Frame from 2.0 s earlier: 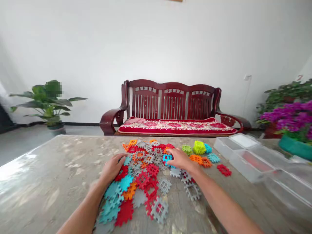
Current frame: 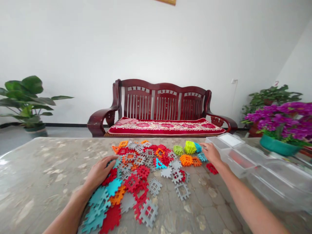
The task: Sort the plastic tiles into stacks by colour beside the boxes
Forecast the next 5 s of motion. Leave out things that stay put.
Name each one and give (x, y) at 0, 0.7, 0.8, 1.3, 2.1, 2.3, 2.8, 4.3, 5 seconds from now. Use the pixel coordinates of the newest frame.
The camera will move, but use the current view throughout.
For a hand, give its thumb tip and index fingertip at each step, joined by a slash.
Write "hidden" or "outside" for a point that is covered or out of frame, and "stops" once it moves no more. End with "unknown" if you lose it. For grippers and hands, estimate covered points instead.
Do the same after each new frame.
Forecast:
bright blue open-frame tile: hidden hidden hidden hidden hidden hidden hidden (122, 190) (204, 142)
left hand: (115, 160)/(118, 158) (115, 160)/(118, 158) (115, 161)/(118, 158) (115, 161)/(117, 158) (115, 161)/(118, 158) (115, 161)/(118, 158) (112, 160)/(116, 154) (109, 157)/(112, 155) (110, 159)/(113, 157)
right hand: (204, 149)/(199, 144) (203, 149)/(198, 146) (203, 151)/(198, 144) (198, 151)/(197, 143) (203, 148)/(201, 140) (179, 160)/(173, 154) (152, 177)/(148, 169) (122, 201)/(114, 184) (202, 147)/(201, 136)

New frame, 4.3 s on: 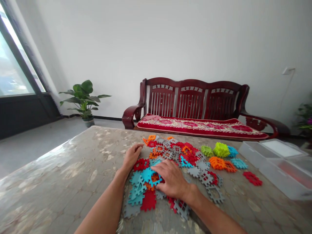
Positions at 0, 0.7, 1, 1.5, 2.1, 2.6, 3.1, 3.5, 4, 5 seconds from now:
bright blue open-frame tile: (156, 177) (240, 146) (234, 148) (231, 150) (231, 150) (231, 150) (231, 150) hidden hidden hidden
bright blue solid tile: (147, 174) (147, 174) (147, 174) (147, 174) (146, 174) (141, 173) (183, 152) (235, 148) (232, 149) (232, 149)
bunch of teal tiles: (137, 189) (137, 189) (137, 189) (137, 189) (137, 189) (137, 189) (137, 189) (137, 189) (137, 189) (142, 198)
right hand: (156, 187)/(149, 170) (238, 151)/(236, 139) (234, 153)/(230, 141) (231, 145)/(228, 136) (146, 184)/(145, 172) (145, 180)/(145, 173) (185, 159)/(184, 147) (236, 151)/(240, 144) (237, 148)/(239, 142) (146, 201)/(137, 199)

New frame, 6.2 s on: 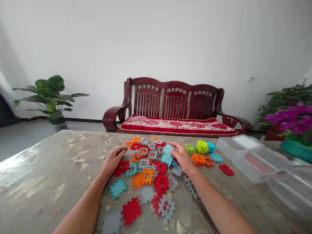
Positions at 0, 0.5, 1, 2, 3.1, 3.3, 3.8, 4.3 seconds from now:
bunch of teal tiles: (168, 156) (176, 158) (183, 145) (216, 156) (217, 157) (217, 157) (217, 157) hidden
teal solid tile: (168, 150) (166, 158) (166, 158) (166, 158) (165, 158) (166, 156) (219, 152) (216, 157)
right hand: (169, 150)/(168, 143) (178, 157)/(175, 146) (184, 149)/(184, 140) (215, 158)/(220, 154) (166, 156)/(166, 151) (167, 159)/(167, 150) (219, 154)/(226, 149) (220, 157)/(223, 152)

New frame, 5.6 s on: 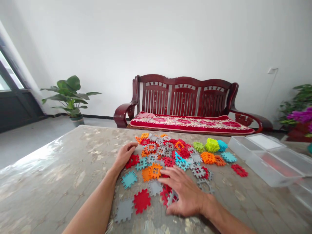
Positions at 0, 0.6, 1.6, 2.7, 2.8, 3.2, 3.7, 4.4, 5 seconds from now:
teal lattice tile: (142, 163) (144, 161) (169, 159) (230, 155) (230, 156) stops
left hand: (136, 147)/(138, 145) (139, 170)/(143, 157) (167, 157)/(166, 152) (126, 145)/(126, 144) (126, 146)/(126, 144) (126, 146)/(126, 145) (127, 146)/(128, 144) (133, 141)/(136, 139) (133, 145)/(135, 143)
right hand: (166, 217)/(158, 181) (178, 172)/(171, 167) (174, 169)/(173, 153) (228, 156)/(238, 150) (228, 158)/(237, 151) (230, 159)/(238, 153) (233, 160)/(238, 150) (156, 161)/(149, 162) (145, 165)/(148, 161)

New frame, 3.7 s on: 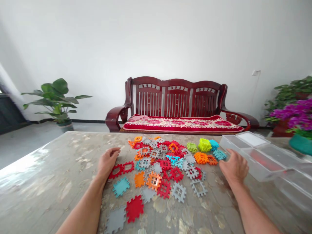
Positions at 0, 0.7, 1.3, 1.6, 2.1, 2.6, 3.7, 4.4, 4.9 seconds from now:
teal lattice tile: (139, 166) (139, 166) (138, 165) (146, 161) (160, 155) (171, 156) (218, 150) (219, 152) (218, 154)
left hand: (118, 151)/(120, 149) (124, 146)/(128, 143) (126, 150)/(128, 147) (126, 151)/(128, 148) stops
right hand: (224, 158)/(228, 149) (149, 166)/(142, 166) (137, 170)/(141, 166) (140, 167)/(139, 167) (163, 148)/(159, 151) (172, 162)/(170, 149) (215, 147)/(217, 143) (218, 155)/(223, 149) (186, 150)/(183, 144)

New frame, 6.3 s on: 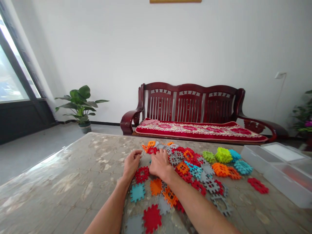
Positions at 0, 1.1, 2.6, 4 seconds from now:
teal lattice tile: hidden (241, 157) (244, 164) (245, 165)
right hand: (151, 165)/(154, 160) (240, 159)/(243, 149) (243, 163)/(248, 157) (202, 175)/(198, 165)

